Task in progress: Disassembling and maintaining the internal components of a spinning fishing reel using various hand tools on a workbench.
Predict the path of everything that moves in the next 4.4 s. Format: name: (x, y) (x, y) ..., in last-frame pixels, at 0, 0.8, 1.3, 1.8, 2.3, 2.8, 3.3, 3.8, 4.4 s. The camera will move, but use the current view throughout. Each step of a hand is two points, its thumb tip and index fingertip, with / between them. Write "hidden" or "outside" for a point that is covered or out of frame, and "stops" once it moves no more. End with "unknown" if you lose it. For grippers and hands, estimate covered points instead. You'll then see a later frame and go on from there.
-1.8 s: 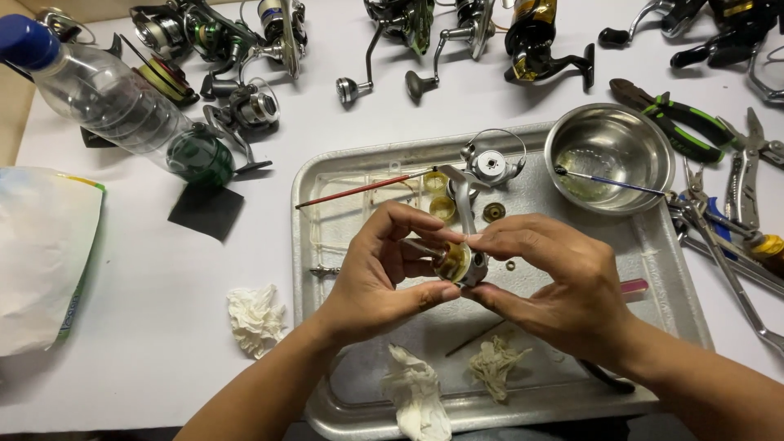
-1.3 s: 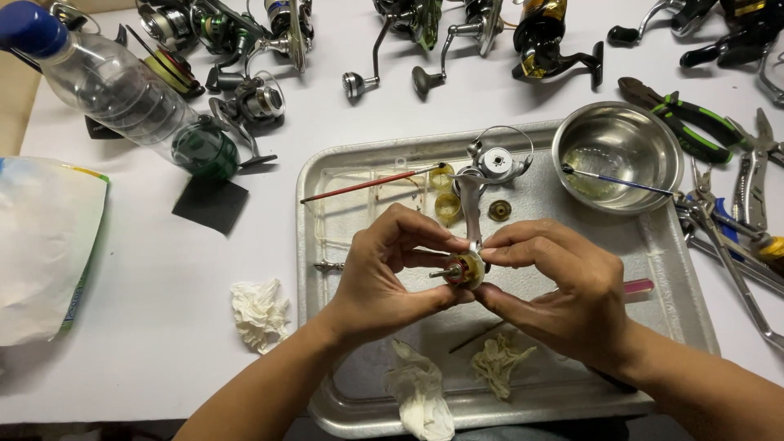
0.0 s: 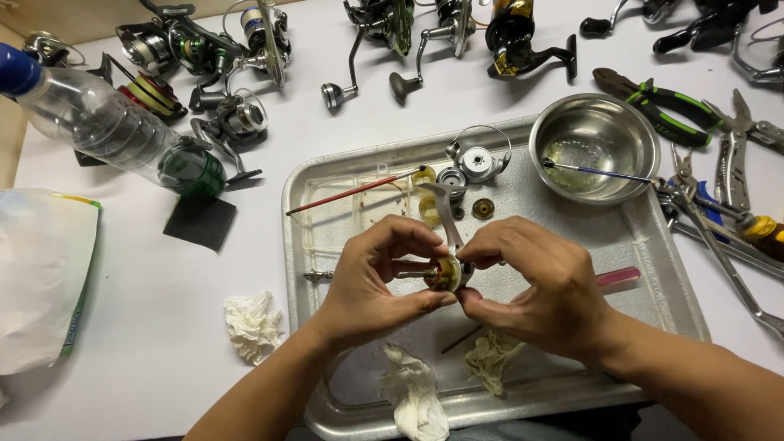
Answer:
silver spinning reel body: (447, 263) (452, 275) (456, 277) (453, 271) (452, 276) (461, 278) (460, 275) (457, 274) (454, 273)
greasy yellow reel side cover: (462, 273) (466, 282) (468, 285) (469, 281) (467, 284) (476, 290) (474, 286) (471, 284) (478, 285)
left hand: (455, 302)/(441, 245) (452, 307)/(447, 268) (456, 306)/(449, 271) (450, 306)/(438, 259) (444, 306)/(436, 274) (461, 327)/(467, 261) (458, 319)/(460, 265) (456, 318)/(451, 265) (453, 314)/(444, 266)
right hand: (462, 283)/(463, 258) (458, 285)/(458, 257) (458, 293)/(465, 264) (463, 294)/(471, 259) (462, 290)/(473, 266) (476, 309)/(472, 270) (472, 306)/(468, 264) stops

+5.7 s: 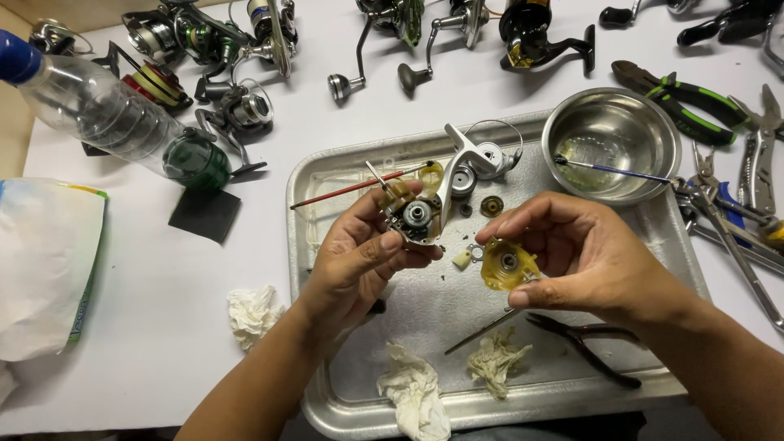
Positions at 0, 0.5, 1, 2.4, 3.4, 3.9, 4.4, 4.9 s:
silver spinning reel body: (420, 213) (415, 209) (414, 209) (404, 204) (465, 280) (473, 278) (475, 269) (469, 267)
greasy yellow reel side cover: (507, 265) (498, 280) (497, 281) (393, 281) hidden hidden hidden hidden
left hand: (403, 240)/(419, 190) (395, 232)/(413, 181) (395, 231)/(413, 182) (403, 244)/(389, 192) (440, 309)/(466, 257) (442, 285)/(441, 262) (441, 264)/(430, 251) (439, 261)/(425, 248)
right hand: (514, 305)/(505, 241) (506, 320)/(496, 258) (508, 319)/(492, 266) (410, 291)/(408, 260) (535, 213)/(498, 192) (536, 234)/(528, 233) (540, 227)/(536, 231) (534, 233)/(528, 226)

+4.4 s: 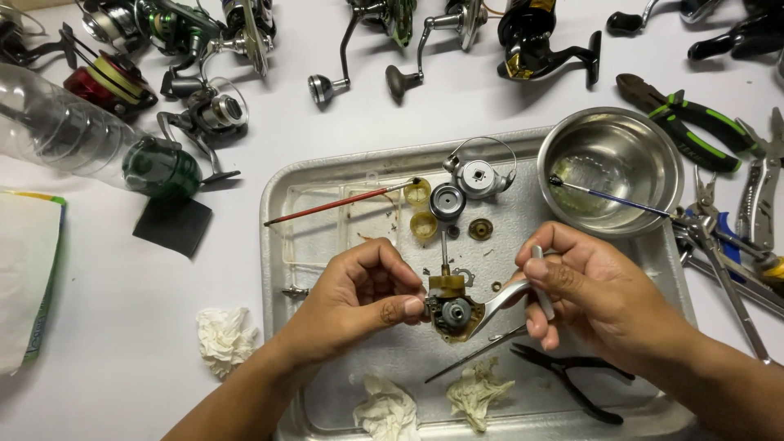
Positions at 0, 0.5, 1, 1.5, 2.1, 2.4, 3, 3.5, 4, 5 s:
silver spinning reel body: (458, 310) (452, 306) (451, 303) (448, 304) (458, 299) (450, 309) (443, 322) (443, 339) stops
left hand: (421, 308)/(410, 290) (420, 302)/(406, 285) (418, 299)/(396, 282) (414, 296)/(378, 291) (429, 339)/(410, 269) (442, 370)/(429, 270) (443, 371)/(417, 298) (451, 385)/(426, 317) (453, 392)/(437, 320) (448, 394)/(440, 313)
right hand: (530, 265)/(526, 267) (523, 271)/(517, 258) (522, 272)/(520, 259) (524, 280)/(529, 259) (529, 264)/(526, 253) (523, 270)/(516, 257) (514, 280)/(511, 251) (466, 343)/(472, 324) (460, 349)/(470, 336) (468, 342)/(472, 330)

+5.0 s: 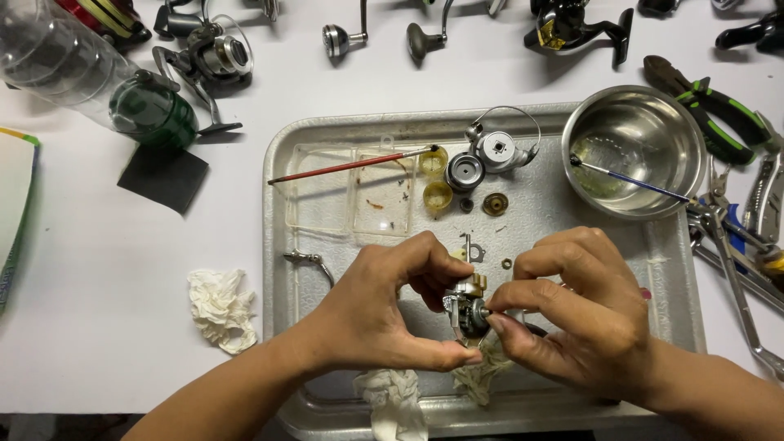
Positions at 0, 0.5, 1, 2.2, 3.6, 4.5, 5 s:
left hand: (470, 363)/(463, 281) (470, 356)/(467, 276) (464, 342)/(480, 285) (468, 352)/(480, 294) (467, 347)/(473, 288) (469, 350)/(474, 282) (470, 355)/(474, 285)

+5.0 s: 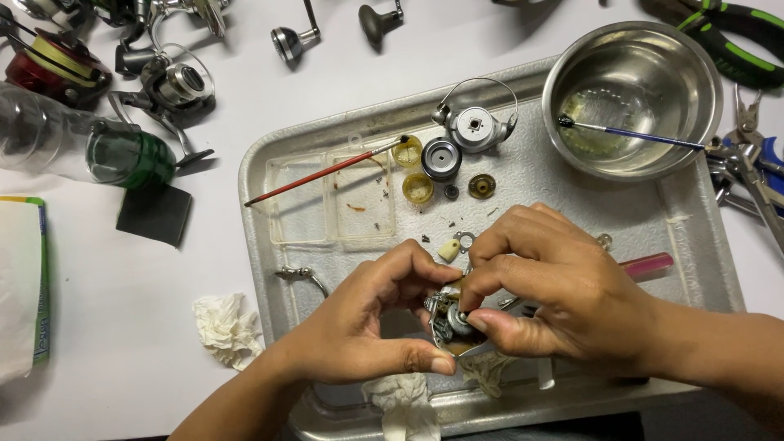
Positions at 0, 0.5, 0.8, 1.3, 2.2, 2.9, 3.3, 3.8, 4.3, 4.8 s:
silver spinning reel body: (456, 322) (457, 317) (412, 256) (394, 233) (437, 278) (442, 276) (435, 274) (420, 270) (411, 267) (423, 271)
red-handled screwdriver: (639, 266) (639, 266) (639, 266) (561, 288) (665, 313) (565, 317) (547, 309) (528, 300) (521, 297) (540, 300)
left hand: (451, 366)/(452, 288) (452, 357)/(453, 286) (410, 293)/(403, 233) (400, 266)/(373, 218) (438, 331)/(409, 253) (441, 317)/(436, 225) (435, 308)/(449, 247) (412, 305)/(427, 249) (402, 298)/(417, 241) (415, 305)/(429, 253)
right hand: (475, 316)/(469, 305) (472, 307)/(466, 297) (557, 225)/(538, 204) (572, 283)/(573, 267) (695, 323)/(663, 309) (597, 345)/(576, 305) (582, 333)/(557, 304) (573, 332)/(538, 287) (564, 332)/(534, 286) (576, 316)/(543, 285)

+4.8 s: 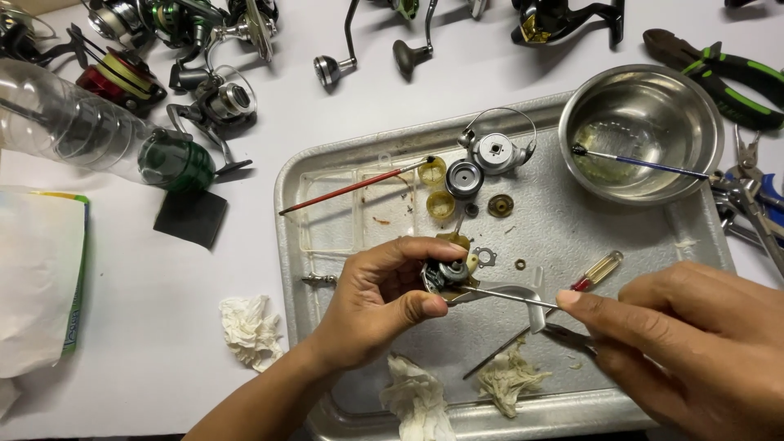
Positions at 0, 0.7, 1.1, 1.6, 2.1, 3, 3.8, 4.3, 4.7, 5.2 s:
silver spinning reel body: (451, 274) (443, 267) (441, 265) (447, 267) (441, 264) (447, 283) (443, 283) (444, 278) (468, 293) (484, 308)
red-handled screwdriver: (557, 307) (542, 304) (538, 300) (546, 301) (574, 292) (573, 319) (554, 318) (554, 311) (596, 291) (542, 270)
left hand: (444, 304)/(456, 260) (437, 293)/(446, 244) (436, 292)/(445, 243) (440, 292)/(456, 242) (411, 265)/(460, 221) (414, 283)/(471, 238) (406, 282)/(471, 246) (412, 278)/(465, 246) (448, 313)/(471, 261) (467, 327)/(469, 287)
right hand: (592, 322)/(561, 291) (578, 327)/(553, 287) (575, 324)/(548, 288) (587, 333)/(561, 286) (611, 306)/(585, 274) (621, 333)/(590, 298) (609, 327)/(565, 303) (595, 335)/(566, 299) (628, 305)/(598, 278) (516, 302)/(503, 285)

